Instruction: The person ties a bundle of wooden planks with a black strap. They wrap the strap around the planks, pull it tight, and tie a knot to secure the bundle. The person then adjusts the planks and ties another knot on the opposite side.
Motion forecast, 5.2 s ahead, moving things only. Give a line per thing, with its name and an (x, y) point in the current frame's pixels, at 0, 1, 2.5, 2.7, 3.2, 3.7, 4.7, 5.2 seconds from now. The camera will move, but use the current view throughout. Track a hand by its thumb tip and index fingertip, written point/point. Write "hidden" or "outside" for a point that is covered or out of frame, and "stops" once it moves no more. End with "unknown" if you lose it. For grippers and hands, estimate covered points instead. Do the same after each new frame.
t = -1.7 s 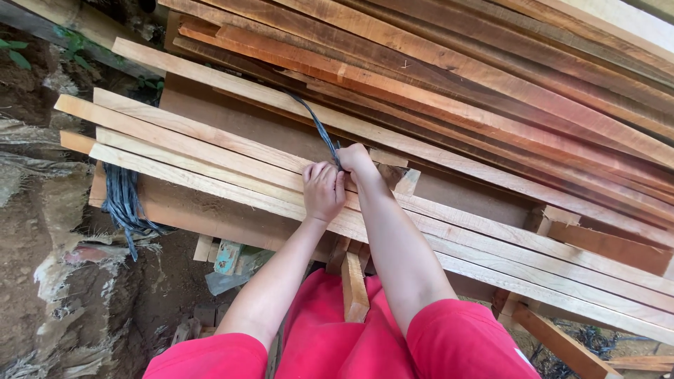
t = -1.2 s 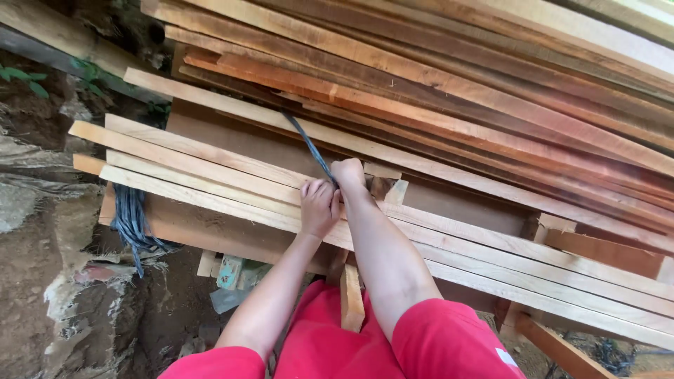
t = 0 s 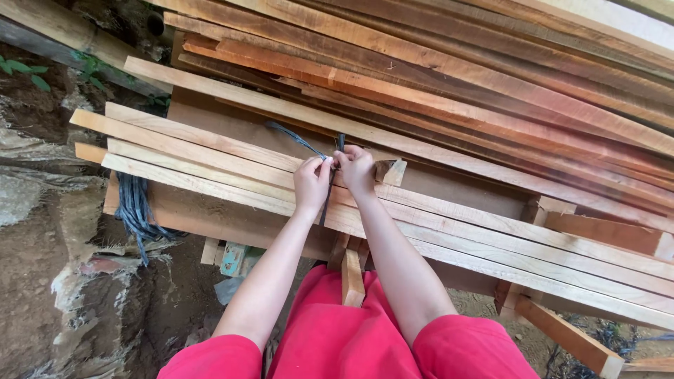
left hand: (331, 159)/(332, 166) (329, 165)/(331, 155) (329, 153)/(332, 150) (325, 163)/(330, 155) (321, 165)/(318, 165) (321, 165)/(326, 161) stops
right hand: (338, 153)/(339, 151) (337, 154)/(333, 154) (331, 161)/(329, 163) (333, 158)/(330, 161) (337, 155)/(332, 158) (335, 154)/(331, 155) (336, 161)/(341, 151) (337, 162)/(337, 157)

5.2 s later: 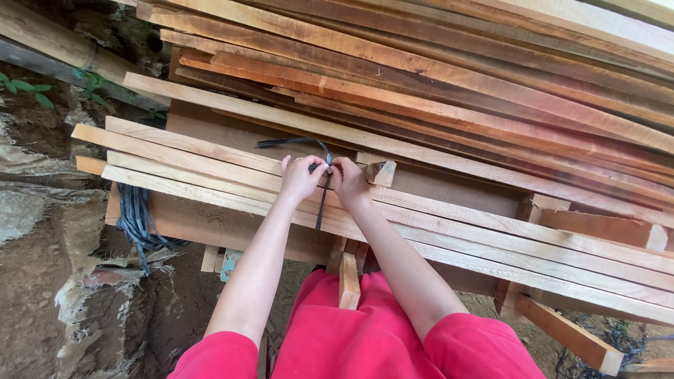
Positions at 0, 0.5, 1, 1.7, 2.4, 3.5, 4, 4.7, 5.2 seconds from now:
left hand: (325, 167)/(323, 167) (327, 169)/(326, 168) (326, 169)/(325, 170) (331, 153)/(326, 153) (327, 142)/(328, 150) (330, 143)/(330, 151) (328, 143)/(332, 148) (333, 164)/(328, 170) (316, 168)/(321, 163)
right hand: (332, 168)/(332, 163) (336, 169)/(331, 168) (331, 174)/(334, 172) (337, 193)/(341, 189) (339, 175)/(334, 179) (339, 185)/(335, 190) (327, 165)/(332, 162) (330, 156)/(331, 157) (331, 155)/(332, 151)

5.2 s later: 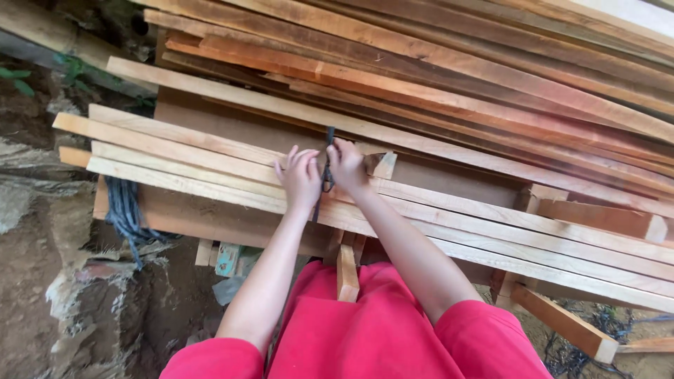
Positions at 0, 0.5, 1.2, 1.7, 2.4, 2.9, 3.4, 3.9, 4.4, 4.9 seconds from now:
bundle of pale wooden planks: (432, 224) (425, 224) (422, 220) (409, 206) (425, 203) (425, 203) (425, 203) (425, 203) (425, 203) (417, 217)
black strap: hidden hidden hidden hidden hidden (112, 208) (185, 232) (297, 220) (509, 291) (532, 239)
left hand: (314, 160)/(319, 155) (371, 239)/(364, 201) (379, 245)/(364, 201) (358, 233)/(352, 203) (111, 213)/(105, 209) (118, 206)/(113, 204) (168, 230)/(172, 227) (260, 229)/(265, 223) (453, 294)/(445, 270) (465, 273)/(482, 227)
right hand: (329, 147)/(330, 142) (399, 249)/(424, 210) (395, 253)/(425, 212) (392, 246)/(413, 212) (139, 226)/(150, 215) (144, 210)/(156, 204) (174, 188)/(174, 194) (303, 229)/(295, 226) (512, 301)/(495, 294) (519, 250)/(519, 251)

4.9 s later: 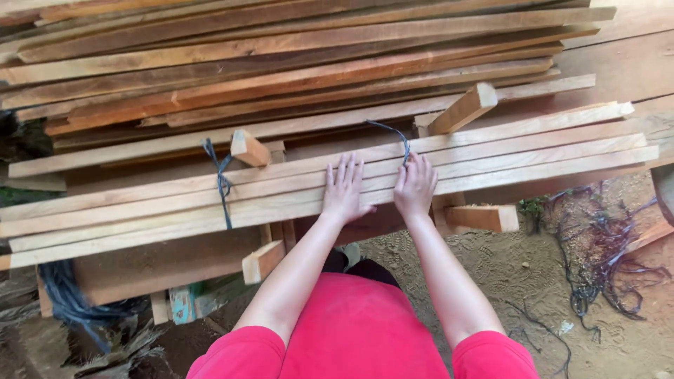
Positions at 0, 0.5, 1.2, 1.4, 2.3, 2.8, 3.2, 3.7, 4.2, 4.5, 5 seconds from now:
black strap: (406, 153) (404, 147) (398, 145) (399, 149) (384, 172) (388, 131) (378, 170) (369, 190) (401, 245) (390, 239) (383, 242)
left hand: (370, 209)/(360, 162) (364, 212)/(362, 164) (363, 212)/(362, 161) (363, 214)/(362, 163) (369, 214)/(367, 164) (372, 213)/(369, 164) (386, 177)/(381, 171) (386, 223)/(386, 225) (363, 200)/(364, 195) (363, 163)/(359, 155) (389, 147)/(364, 158)
right hand: (401, 167)/(403, 168) (397, 165)/(401, 166) (391, 168)/(396, 168) (391, 169)/(396, 169) (375, 150)/(378, 157) (388, 141)/(380, 134) (386, 193)/(383, 188) (379, 207)/(376, 206) (385, 223)/(385, 234) (383, 212)/(381, 213) (384, 207)/(380, 209)

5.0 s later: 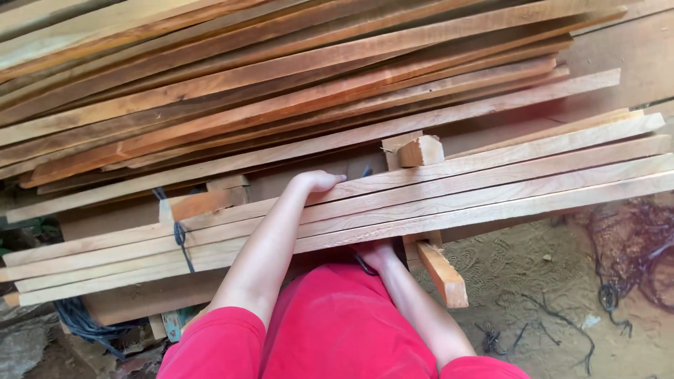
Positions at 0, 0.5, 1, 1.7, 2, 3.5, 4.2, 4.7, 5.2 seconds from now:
black strap: (363, 263) (357, 269) (356, 268) (354, 180) (346, 156) (364, 199) (336, 169) (357, 193) (352, 190)
left hand: (347, 179)/(329, 186) (357, 182)/(340, 188) (343, 190)/(340, 194) (346, 183)/(340, 187) (345, 152)/(350, 160) (343, 187)/(349, 170) (345, 178)/(345, 186) stops
right hand: (364, 226)/(363, 226) (361, 228)/(356, 229) (358, 228)/(351, 229) (362, 227)/(351, 228) (371, 230)/(360, 231) (350, 179)/(352, 179) (356, 240)/(349, 240) (352, 134)/(341, 127) (344, 136)/(333, 125)

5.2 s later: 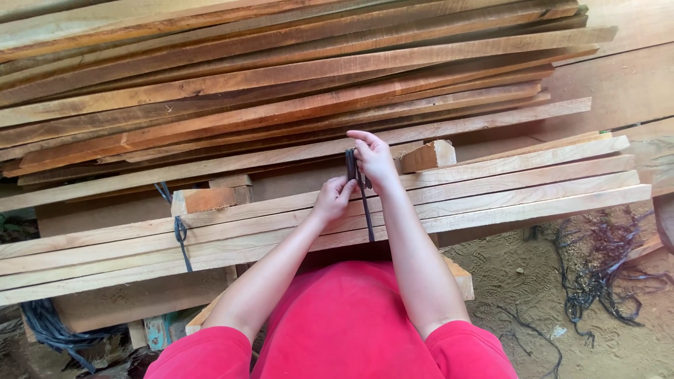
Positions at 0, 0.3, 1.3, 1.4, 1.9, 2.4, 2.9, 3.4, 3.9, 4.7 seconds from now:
black strap: (363, 195) (365, 196) (368, 178) (365, 172) (363, 172) (359, 174) (374, 194) (357, 184) (351, 167) (354, 168)
left hand: (354, 182)/(356, 194) (363, 179)/(364, 191) (347, 156)/(357, 167) (353, 158)/(361, 168) (366, 166)/(364, 172) (350, 153)/(353, 161) (356, 161)/(357, 167) (352, 159)/(353, 167) (354, 167)/(353, 168) (352, 155)/(340, 153)
right hand: (359, 143)/(349, 131) (362, 141)/(358, 128) (374, 184)/(365, 187) (369, 177)/(364, 175) (358, 182)/(363, 187) (375, 181)/(361, 183) (371, 148)/(363, 153) (360, 161)/(356, 162) (356, 172)/(353, 170) (356, 169)/(356, 181)

